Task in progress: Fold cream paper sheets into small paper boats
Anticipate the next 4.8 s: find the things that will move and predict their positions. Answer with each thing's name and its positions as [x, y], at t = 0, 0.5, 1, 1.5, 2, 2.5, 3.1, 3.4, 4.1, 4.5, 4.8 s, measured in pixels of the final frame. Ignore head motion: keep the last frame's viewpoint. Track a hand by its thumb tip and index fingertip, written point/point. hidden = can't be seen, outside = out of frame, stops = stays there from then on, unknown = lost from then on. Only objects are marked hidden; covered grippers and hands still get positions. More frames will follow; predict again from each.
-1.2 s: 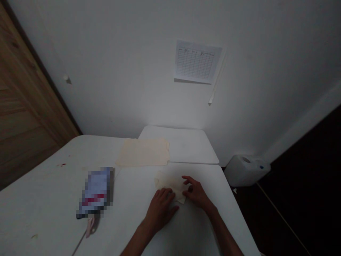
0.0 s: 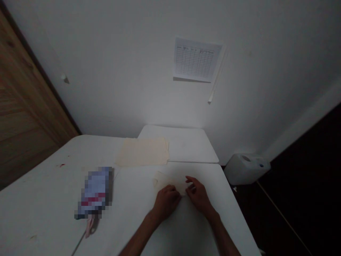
folded cream paper sheet: [171, 183] [170, 183] [170, 183] [168, 186] [168, 187] [168, 187] [171, 187] [166, 196] [166, 195] [166, 194] [166, 199]
left hand: [179, 197]/[178, 200] [178, 194]/[178, 197] [176, 194]/[179, 195] [174, 202]/[181, 202] [172, 206]/[181, 200] [173, 207]/[180, 204] [167, 199]/[176, 196] [152, 196]/[157, 192] [154, 194]/[159, 192] [152, 192]/[157, 182] [153, 192]/[156, 189]
right hand: [188, 190]/[186, 178] [190, 203]/[183, 199] [190, 205]/[183, 196] [190, 204]/[182, 194] [191, 203]/[182, 193] [190, 203]/[182, 193] [184, 191]/[183, 191] [183, 191]/[182, 192] [182, 190]/[180, 179] [181, 191]/[178, 180] [180, 191]/[178, 189]

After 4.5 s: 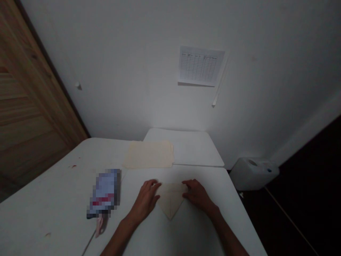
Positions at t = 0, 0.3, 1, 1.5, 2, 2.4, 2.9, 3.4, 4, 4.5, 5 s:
folded cream paper sheet: [171, 197] [171, 202] [171, 203] [171, 203] [171, 206] [170, 205] [171, 204] [169, 204] [172, 205] [172, 204] [176, 187]
left hand: [158, 195]/[162, 185] [159, 195]/[162, 192] [155, 200]/[162, 199] [163, 203]/[162, 199] [155, 210]/[170, 201] [157, 211]/[168, 201] [158, 211]/[159, 201] [149, 213]/[152, 204] [160, 200]/[165, 193] [160, 200]/[162, 197] [163, 192]/[167, 191]
right hand: [186, 194]/[183, 183] [185, 194]/[183, 193] [190, 197]/[183, 195] [181, 196]/[181, 197] [177, 203]/[170, 201] [182, 205]/[174, 195] [192, 205]/[186, 194] [188, 203]/[185, 195] [187, 199]/[184, 195] [186, 198]/[184, 198] [190, 189]/[189, 194]

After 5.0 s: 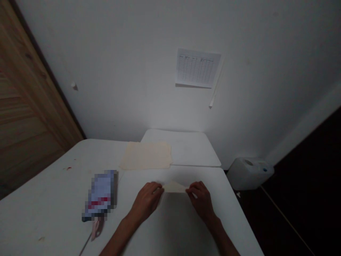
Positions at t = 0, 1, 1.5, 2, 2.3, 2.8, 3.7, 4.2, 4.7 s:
folded cream paper sheet: [174, 188] [169, 195] [174, 194] [167, 195] [165, 195] stops
left hand: [161, 194]/[164, 192] [161, 209]/[168, 201] [163, 206]/[168, 201] [159, 205]/[162, 204] [158, 200]/[158, 201] [156, 200]/[157, 190] [159, 200]/[162, 197] [150, 216]/[165, 206] [150, 219]/[163, 209]
right hand: [188, 190]/[187, 195] [177, 210]/[173, 198] [186, 201]/[182, 196] [175, 200]/[172, 199] [171, 196]/[171, 198] [170, 199]/[163, 196] [170, 198]/[162, 196] [169, 200]/[163, 197] [168, 202]/[160, 198]

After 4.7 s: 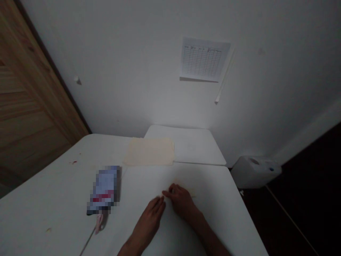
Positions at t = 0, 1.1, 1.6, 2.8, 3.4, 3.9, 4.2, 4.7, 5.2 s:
folded cream paper sheet: [167, 191] [165, 195] [165, 194] [166, 193] [173, 194] [179, 194] [180, 193] stops
left hand: [153, 213]/[165, 204] [155, 210]/[161, 198] [152, 213]/[163, 201] [153, 215]/[165, 202] [160, 215]/[163, 211] [174, 195]/[172, 198] [172, 198]/[176, 197] [176, 198]/[178, 196] [177, 196]/[180, 192]
right hand: [171, 197]/[163, 193] [172, 197]/[165, 193] [172, 197]/[164, 193] [171, 198]/[163, 194] [187, 191]/[185, 183] [187, 191]/[185, 182] [189, 191]/[188, 181] [188, 192]/[185, 181] [188, 190]/[185, 183]

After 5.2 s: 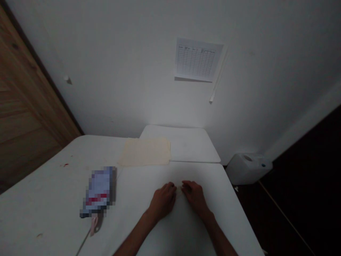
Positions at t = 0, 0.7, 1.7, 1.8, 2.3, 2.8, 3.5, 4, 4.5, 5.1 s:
folded cream paper sheet: [178, 190] [178, 190] [177, 190] [178, 190] [179, 190] [178, 190] [178, 191] [172, 195] [172, 189] [173, 187]
left hand: [174, 194]/[177, 191] [174, 195]/[179, 188] [173, 199]/[182, 192] [173, 199]/[182, 193] [174, 200]/[182, 195] [175, 198]/[180, 195] [176, 197]/[179, 192] [166, 207]/[167, 200] [165, 201]/[169, 199] [167, 196]/[167, 187]
right hand: [184, 188]/[181, 182] [185, 191]/[180, 189] [189, 195]/[181, 188] [190, 195]/[183, 188] [190, 195]/[184, 188] [189, 195]/[180, 187] [192, 193]/[188, 189] [192, 196]/[189, 191] [181, 193]/[184, 185] [175, 195]/[176, 186]

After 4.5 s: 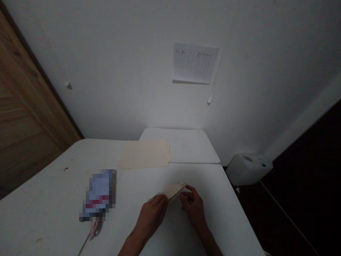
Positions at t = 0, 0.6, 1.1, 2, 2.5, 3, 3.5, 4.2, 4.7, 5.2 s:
folded cream paper sheet: [172, 191] [173, 189] [173, 189] [174, 199] [173, 197] [173, 198] [172, 201] [173, 209] [173, 213] [173, 208]
left hand: [165, 203]/[169, 201] [167, 198]/[167, 188] [167, 190]/[169, 184] [164, 200]/[171, 191] [160, 199]/[169, 193] [162, 198]/[170, 195] [165, 192]/[168, 186] [173, 191]/[173, 194] [172, 191]/[173, 195] [171, 189]/[171, 192]
right hand: [181, 195]/[184, 187] [175, 196]/[176, 187] [177, 195]/[177, 183] [187, 194]/[181, 191] [186, 196]/[180, 194] [177, 187]/[177, 184] [176, 190]/[178, 182] [176, 188]/[175, 191] [174, 191]/[174, 194] [175, 192]/[174, 194]

